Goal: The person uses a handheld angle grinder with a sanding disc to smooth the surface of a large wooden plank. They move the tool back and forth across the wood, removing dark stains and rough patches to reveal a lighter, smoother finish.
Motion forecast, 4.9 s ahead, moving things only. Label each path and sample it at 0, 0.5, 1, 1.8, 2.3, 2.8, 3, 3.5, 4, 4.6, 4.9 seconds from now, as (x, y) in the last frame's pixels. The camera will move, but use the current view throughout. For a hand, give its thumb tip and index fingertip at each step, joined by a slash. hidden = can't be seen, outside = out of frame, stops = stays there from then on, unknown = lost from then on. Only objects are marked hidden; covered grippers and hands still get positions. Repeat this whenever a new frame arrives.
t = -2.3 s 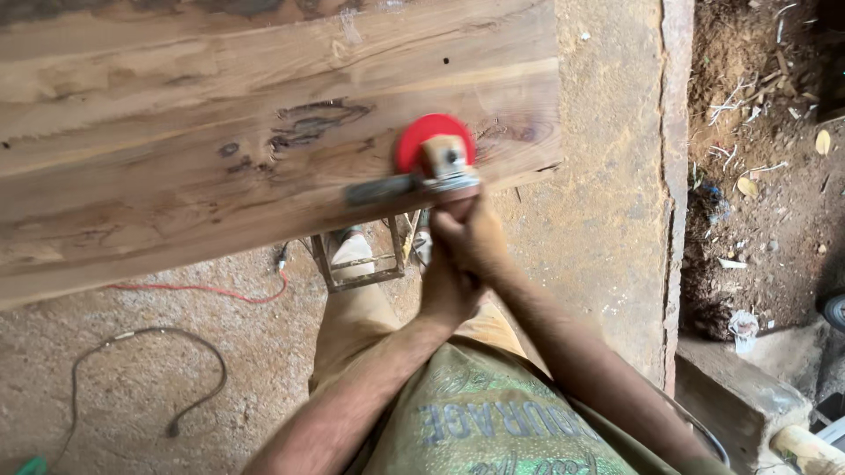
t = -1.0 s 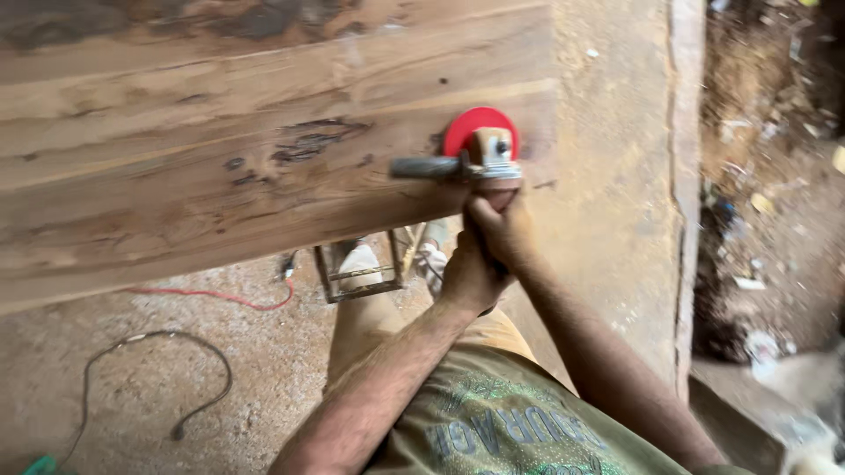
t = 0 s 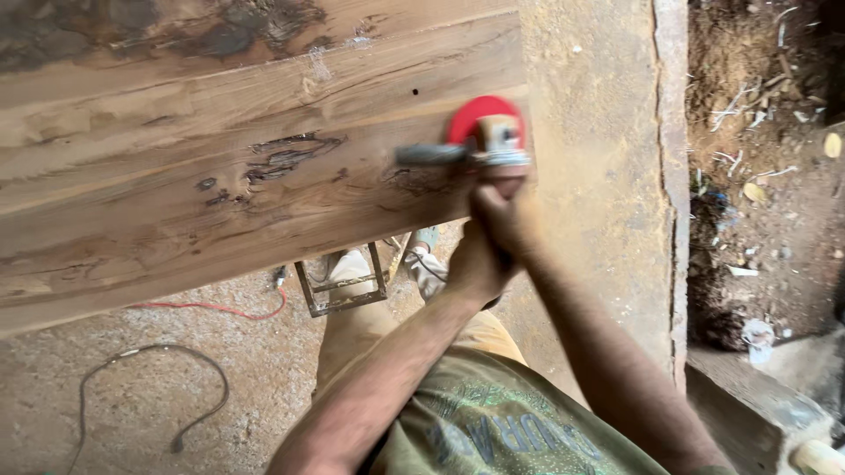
angle grinder with red sanding disc: (498, 149) (330, 163) (538, 126) (477, 136) (474, 128) (445, 160) (500, 125) (471, 137) (508, 136) (480, 201) (547, 174)
left hand: (520, 244)/(489, 213) (414, 242)/(370, 209) (554, 220)/(506, 172) (514, 234)/(488, 203) (527, 217)/(502, 179) (508, 241)/(469, 203) (523, 212)/(505, 176) (518, 228)/(496, 195) (544, 215)/(516, 169) (521, 278)/(500, 231) (547, 261)/(527, 229)
right hand: (477, 189)/(500, 166) (338, 211)/(370, 168) (516, 161)/(550, 141) (466, 184)/(506, 143) (469, 172)/(498, 149) (447, 201)/(479, 164) (481, 168)/(517, 145) (466, 181)/(497, 150) (495, 168)/(530, 145) (469, 235)/(499, 209) (523, 207)/(531, 177)

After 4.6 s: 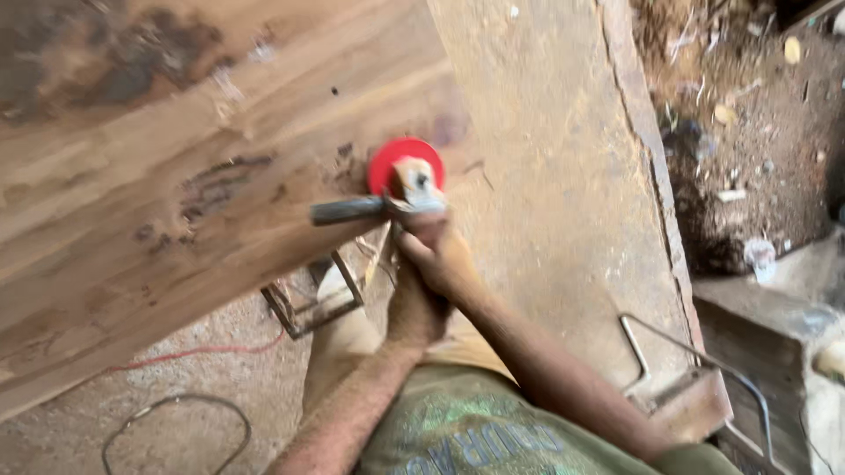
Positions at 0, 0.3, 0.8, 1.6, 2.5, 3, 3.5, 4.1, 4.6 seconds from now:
angle grinder with red sanding disc: (415, 193) (478, 152) (344, 224) (418, 198) (91, 323) (382, 192) (351, 161) (116, 278) (280, 166)
left hand: (465, 266)/(436, 222) (495, 243)/(471, 212) (394, 311)/(356, 276) (460, 291)/(430, 262) (229, 349)/(170, 341) (436, 289)/(396, 248) (405, 260)/(343, 211) (242, 305)/(173, 304) (365, 249)/(295, 217)
right hand: (413, 229)/(443, 195) (459, 191)/(465, 158) (343, 275)/(380, 238) (408, 239)/(421, 209) (110, 373)/(135, 300) (380, 235)/(407, 194) (349, 201)/(388, 165) (153, 322)/(165, 256) (288, 215)/(325, 163)

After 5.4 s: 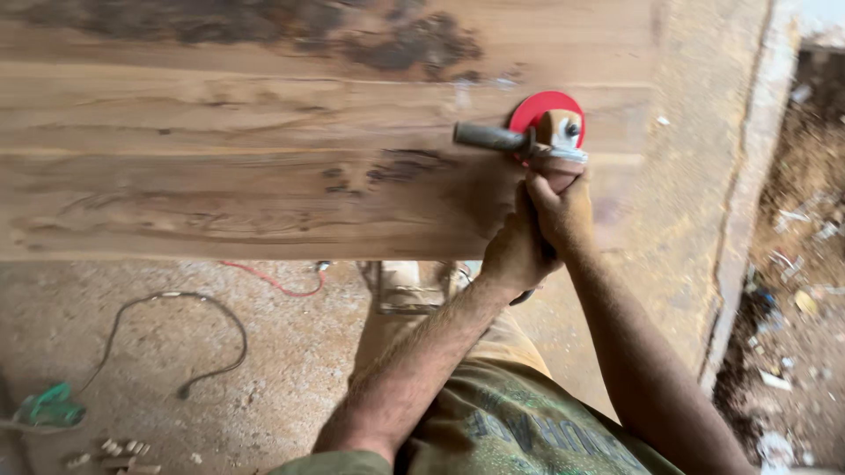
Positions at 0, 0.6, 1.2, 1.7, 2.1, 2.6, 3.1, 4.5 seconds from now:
angle grinder with red sanding disc: (556, 145) (252, 149) (515, 129) (611, 138) (465, 125) (327, 146) (549, 136) (617, 182)
left hand: (567, 237)/(525, 187) (336, 218)/(299, 200) (556, 227)/(494, 177) (608, 237)/(569, 173) (492, 229)/(452, 183) (401, 222)/(344, 190) (592, 239)/(536, 187) (650, 268)/(617, 205)
right hand: (531, 177)/(563, 160) (265, 202)/(297, 155) (495, 171)/(541, 147) (586, 170)/(594, 156) (447, 171)/(460, 158) (333, 195)/(370, 147) (530, 178)/(568, 154) (587, 212)/(623, 195)

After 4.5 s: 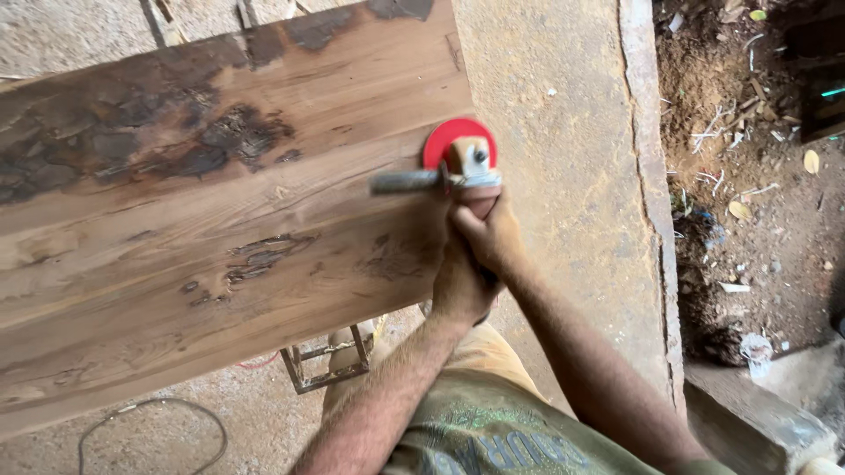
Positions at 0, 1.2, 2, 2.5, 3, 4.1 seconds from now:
angle grinder with red sanding disc: (469, 172) (147, 220) (359, 150) (219, 194) (373, 102) (280, 130)
left hand: (514, 251)/(466, 197) (277, 265)/(222, 244) (426, 246)/(358, 207) (329, 249)/(275, 228) (435, 198)/(390, 172) (382, 199)/(340, 174)
right hand: (455, 207)/(492, 177) (181, 264)/(206, 201) (349, 196)/(389, 154) (248, 243)/(271, 179) (366, 146)/(395, 113) (296, 184)/(317, 141)

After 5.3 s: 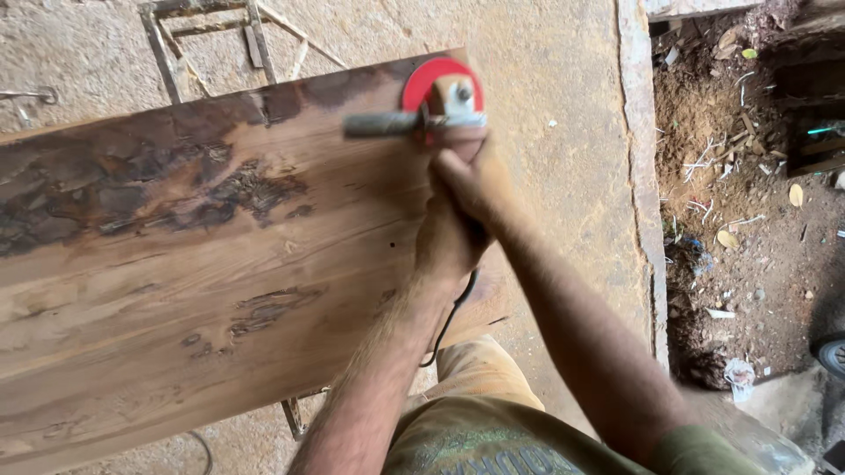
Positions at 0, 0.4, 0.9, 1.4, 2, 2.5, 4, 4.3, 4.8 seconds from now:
angle grinder with red sanding disc: (452, 112) (470, 107) (349, 153) (478, 193) (323, 193) (393, 190) (321, 165) (476, 155) (380, 131)
left hand: (506, 199)/(473, 165) (501, 195)/(454, 160) (417, 236)/(378, 205) (516, 273)/(478, 222) (415, 267)/(374, 236) (388, 259)/(421, 239) (334, 236)/(367, 207) (491, 240)/(472, 214) (481, 225)/(445, 187)
right hand: (444, 155)/(467, 127) (458, 143)/(484, 118) (358, 201)/(393, 155) (461, 231)/(488, 205) (327, 244)/(352, 221) (394, 239)/(422, 225) (329, 212)/(363, 172) (459, 194)/(468, 174) (379, 180)/(391, 149)

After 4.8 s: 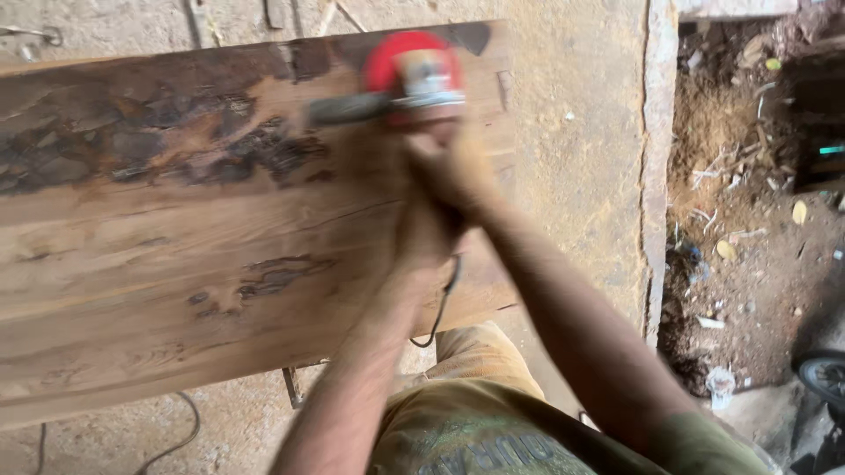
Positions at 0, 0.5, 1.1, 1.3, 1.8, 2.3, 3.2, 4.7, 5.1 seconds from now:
angle grinder with red sanding disc: (422, 90) (369, 116) (303, 125) (463, 92) (297, 160) (263, 101) (250, 167) (419, 185) (564, 227)
left hand: (511, 196)/(477, 156) (431, 226)/(389, 187) (429, 219)/(382, 179) (491, 206)/(446, 163) (345, 234)/(338, 213) (312, 184)/(319, 158) (336, 232)/(251, 209) (469, 283)/(447, 244) (554, 314)/(537, 270)
right hand: (416, 138)/(429, 110) (367, 167)/(374, 140) (321, 178)/(350, 138) (431, 144)/(441, 116) (301, 210)/(326, 174) (265, 154)/(310, 111) (272, 211)/(307, 150) (415, 237)/(432, 211) (536, 254)/(536, 228)

